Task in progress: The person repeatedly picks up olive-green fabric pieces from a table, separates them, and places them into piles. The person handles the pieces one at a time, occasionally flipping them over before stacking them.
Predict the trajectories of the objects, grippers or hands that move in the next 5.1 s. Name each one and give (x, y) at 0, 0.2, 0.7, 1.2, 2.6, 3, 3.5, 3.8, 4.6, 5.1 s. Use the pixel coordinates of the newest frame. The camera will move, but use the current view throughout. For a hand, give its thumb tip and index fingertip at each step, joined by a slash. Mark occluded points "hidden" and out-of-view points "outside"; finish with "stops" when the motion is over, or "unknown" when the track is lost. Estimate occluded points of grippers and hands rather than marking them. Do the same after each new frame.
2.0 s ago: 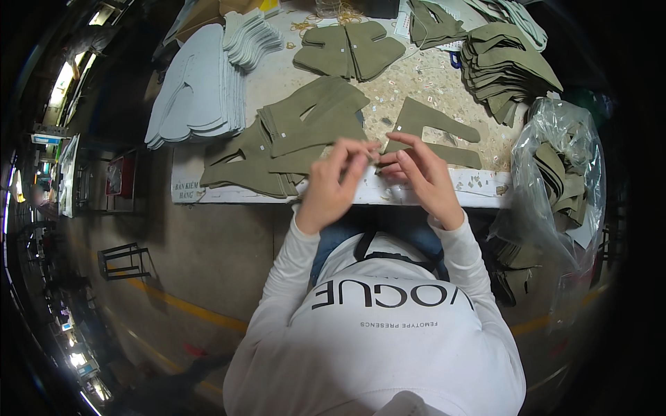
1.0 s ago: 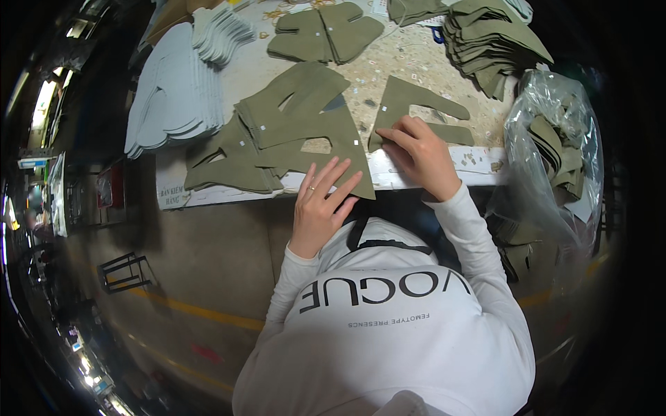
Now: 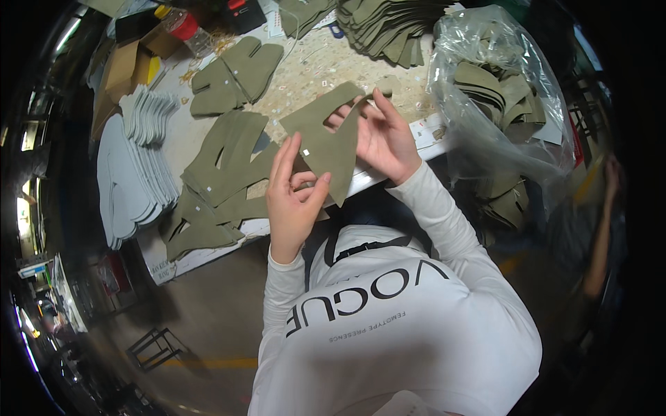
long-pronged olive fabric piece: (323, 144) (337, 141) (328, 135) (326, 136) (333, 144) stops
long-pronged olive fabric piece: (255, 182) (255, 182) (255, 182) (280, 184) (303, 170) stops
short notched olive fabric piece: (216, 88) (216, 88) (216, 88) (216, 88) (216, 88) (216, 88) (216, 88) (220, 87) (220, 87) (217, 144)
short notched olive fabric piece: (253, 68) (253, 68) (253, 68) (253, 68) (253, 68) (253, 68) (253, 68) (259, 65) (252, 67) (377, 94)
left hand: (325, 177)/(297, 134) (330, 165)/(309, 127) (309, 228)/(316, 233) (302, 221)/(325, 217) (330, 214)/(331, 199) (335, 217)/(336, 201) (191, 93)/(184, 94) (206, 105)/(193, 104) (208, 91)/(202, 86) (187, 149)/(187, 127)
right hand: (377, 92)/(344, 94) (393, 84)/(376, 73) (347, 160)/(333, 128) (305, 185)/(295, 151) (366, 193)/(345, 182) (362, 204)/(346, 191) (271, 37)/(273, 34) (278, 57)/(281, 44) (261, 60)/(256, 55) (370, 76)/(353, 68)

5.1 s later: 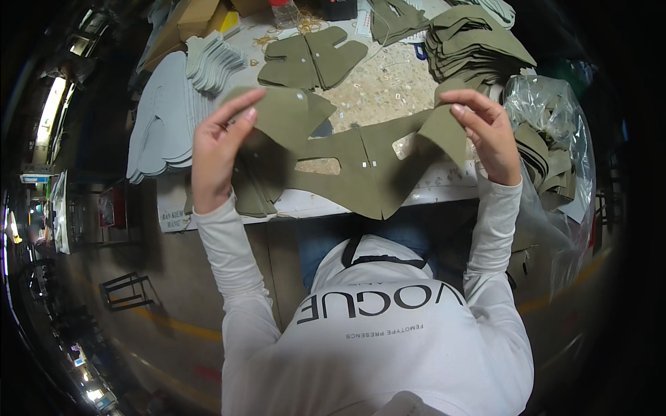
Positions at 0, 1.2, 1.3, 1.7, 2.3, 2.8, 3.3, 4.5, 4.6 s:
long-pronged olive fabric piece: (383, 156) (383, 156) (383, 156) (383, 156) (391, 156) (383, 165) (365, 168) (286, 174) (286, 175)
long-pronged olive fabric piece: (353, 166) (353, 166) (353, 166) (353, 166) (353, 166) (353, 166) (353, 166) (349, 181) (352, 181)
short notched olive fabric piece: (286, 114) (350, 175) (350, 176) (352, 175) (351, 172) (351, 172) hidden (349, 178) (353, 178)
short notched olive fabric piece: (450, 125) (385, 164) (386, 163) (385, 165) (385, 161) (379, 169) (361, 170) (283, 175) (283, 175)
left hand: (255, 107)/(260, 87) (344, 207)/(335, 177) (344, 207)/(336, 178) (343, 205)/(338, 180) (289, 193)/(296, 187) (315, 188)/(322, 187) (345, 179)/(350, 151) (274, 187)/(270, 162) (274, 187)/(270, 162)
right hand: (448, 107)/(434, 94) (405, 196)/(406, 163) (407, 195)/(406, 162) (402, 195)/(403, 167) (401, 209)/(391, 183) (392, 214)/(383, 197) (413, 198)/(405, 182) (354, 194)/(367, 134) (354, 194)/(366, 135)

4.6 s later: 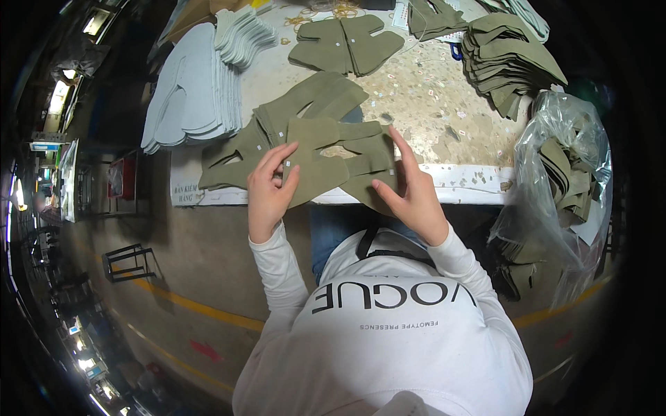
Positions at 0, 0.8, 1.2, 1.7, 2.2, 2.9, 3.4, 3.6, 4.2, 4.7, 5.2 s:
long-pronged olive fabric piece: (309, 158) (358, 161) (354, 163) (360, 179) (372, 193) (312, 179) (419, 159) (371, 156) (366, 160) (366, 158) (370, 152)
long-pronged olive fabric piece: (376, 172) (479, 160) (440, 156) (444, 157) (444, 147) (450, 155) (471, 154) (447, 159) (449, 134) (441, 152) (447, 156)
short notched olive fabric piece: (379, 168) (483, 160) (443, 155) (447, 156) (447, 145) (454, 153) (451, 157) (450, 158) (452, 136) (445, 151) (450, 155)
short notched olive fabric piece: (306, 158) (356, 160) (351, 164) (357, 181) (368, 196) (306, 182) (421, 152) (367, 156) (361, 161) (361, 159) (367, 152)
left hand: (296, 169)/(295, 143) (332, 174)/(335, 155) (326, 178)/(332, 158) (346, 198)/(350, 171) (356, 214)/(357, 184) (286, 193)/(279, 144) (392, 160)/(411, 118) (351, 166)/(360, 132) (352, 178)/(354, 141) (352, 175)/(356, 138) (361, 165)/(364, 128)
right hand: (379, 185)/(396, 127) (499, 178)/(484, 117) (450, 165)/(441, 126) (455, 157)/(446, 130) (457, 141)/(443, 123) (476, 163)/(475, 144) (470, 175)/(470, 154) (468, 178)/(467, 157) (419, 167)/(420, 133) (438, 146)/(447, 141) (442, 158)/(457, 156)

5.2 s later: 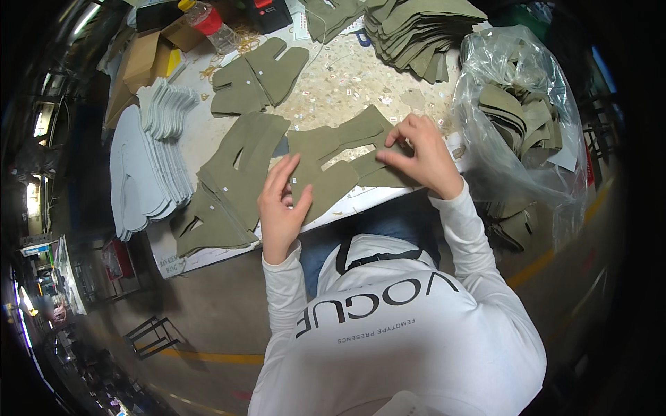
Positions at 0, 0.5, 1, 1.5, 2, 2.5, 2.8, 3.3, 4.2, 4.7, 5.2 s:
long-pronged olive fabric piece: (311, 175) (311, 170) (293, 187) (278, 175) (305, 199) (355, 201) (354, 203) (354, 202) (295, 201) (261, 203) (298, 172)
long-pronged olive fabric piece: (387, 148) (388, 151) (415, 120) (337, 161) (356, 148) (352, 126) (352, 129) (369, 121) (381, 114) (388, 129) (384, 147)
short notched olive fabric piece: (390, 146) (392, 149) (422, 116) (350, 153) (363, 143) (353, 122) (352, 125) (372, 115) (386, 110) (394, 126) (392, 146)
short notched olive fabric piece: (308, 176) (307, 171) (291, 188) (297, 195) (304, 202) (356, 206) (356, 208) (354, 205) (292, 204) (259, 205) (295, 174)
left hand: (307, 189)/(296, 154) (306, 184)/(298, 149) (293, 202)/(275, 173) (282, 218)/(275, 202) (306, 221)/(302, 198) (356, 241)/(365, 224) (361, 217)/(379, 223) (360, 215)/(378, 220) (291, 223)/(274, 199) (244, 212)/(229, 171) (323, 199)/(280, 175)
right hand: (384, 152)/(398, 143) (399, 153)/(407, 134) (433, 113)/(412, 80) (366, 147)/(332, 110) (371, 140)/(346, 121) (358, 112)/(339, 96) (361, 119)/(334, 110) (382, 115)/(359, 104) (399, 111)/(382, 95) (411, 125)/(397, 110) (395, 172)/(394, 140)

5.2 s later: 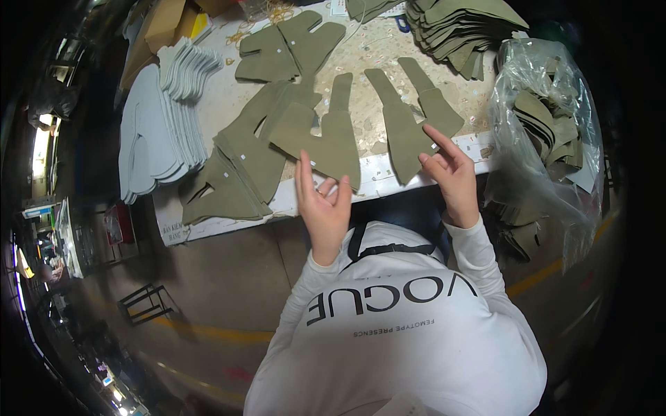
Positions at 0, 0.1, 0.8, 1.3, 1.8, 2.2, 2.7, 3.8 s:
long-pronged olive fabric piece: (323, 148) (326, 158) (331, 166) stops
long-pronged olive fabric piece: (418, 133) (412, 141) (408, 151) stops
short notched olive fabric piece: (421, 135) (415, 142) (410, 152) (412, 149) (440, 138) (495, 121) (490, 134) (415, 149)
short notched olive fabric piece: (318, 150) (323, 160) (330, 168) (327, 166) (285, 161) (236, 172) (334, 166) (262, 168)
left hand: (345, 178)/(303, 148) (354, 191)/(310, 159) (296, 161)/(275, 145) (310, 151)/(293, 143) (260, 172)/(252, 150) (232, 187)/(214, 157) (324, 174)/(310, 142) (281, 181)/(245, 144)
right hand: (421, 161)/(424, 130) (411, 166)/(415, 133) (431, 125)/(434, 106) (426, 134)/(431, 99) (450, 142)/(454, 109) (502, 129)/(513, 99) (499, 139)/(508, 106) (430, 153)/(423, 119)

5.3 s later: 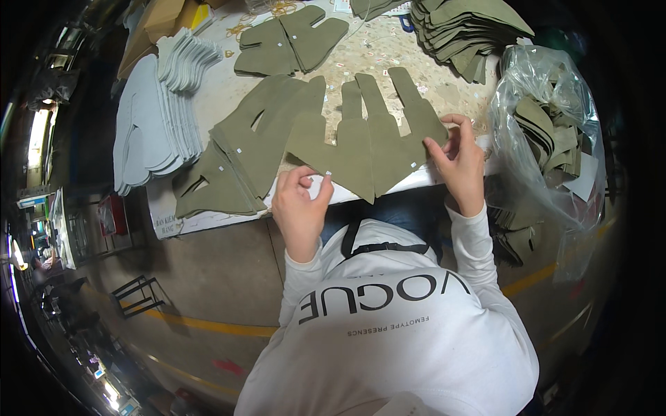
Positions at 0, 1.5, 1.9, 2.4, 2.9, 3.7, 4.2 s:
long-pronged olive fabric piece: (333, 158) (310, 182) (297, 162) (362, 143) (325, 147) (343, 128) (433, 43)
long-pronged olive fabric piece: (404, 147) (386, 129) (418, 129) (423, 132) (422, 129) (382, 143) (465, 46)
short notched olive fabric piece: (408, 150) (398, 123) (422, 126) (423, 131) (422, 130) (429, 81) (432, 39)
short notched olive fabric piece: (331, 160) (309, 184) (294, 164) (357, 147) (321, 150) (377, 87) (427, 37)
left hand: (329, 180)/(307, 175) (290, 192)/(284, 169) (281, 173)/(277, 141) (331, 165)/(339, 109) (318, 169)/(313, 133) (317, 173)/(308, 140) (321, 169)/(322, 147)
right hand: (426, 147)/(443, 115) (415, 130)/(397, 97) (432, 132)/(419, 103) (442, 152)/(439, 127) (439, 139)/(428, 109) (333, 169)/(317, 137) (452, 41)/(421, 29)

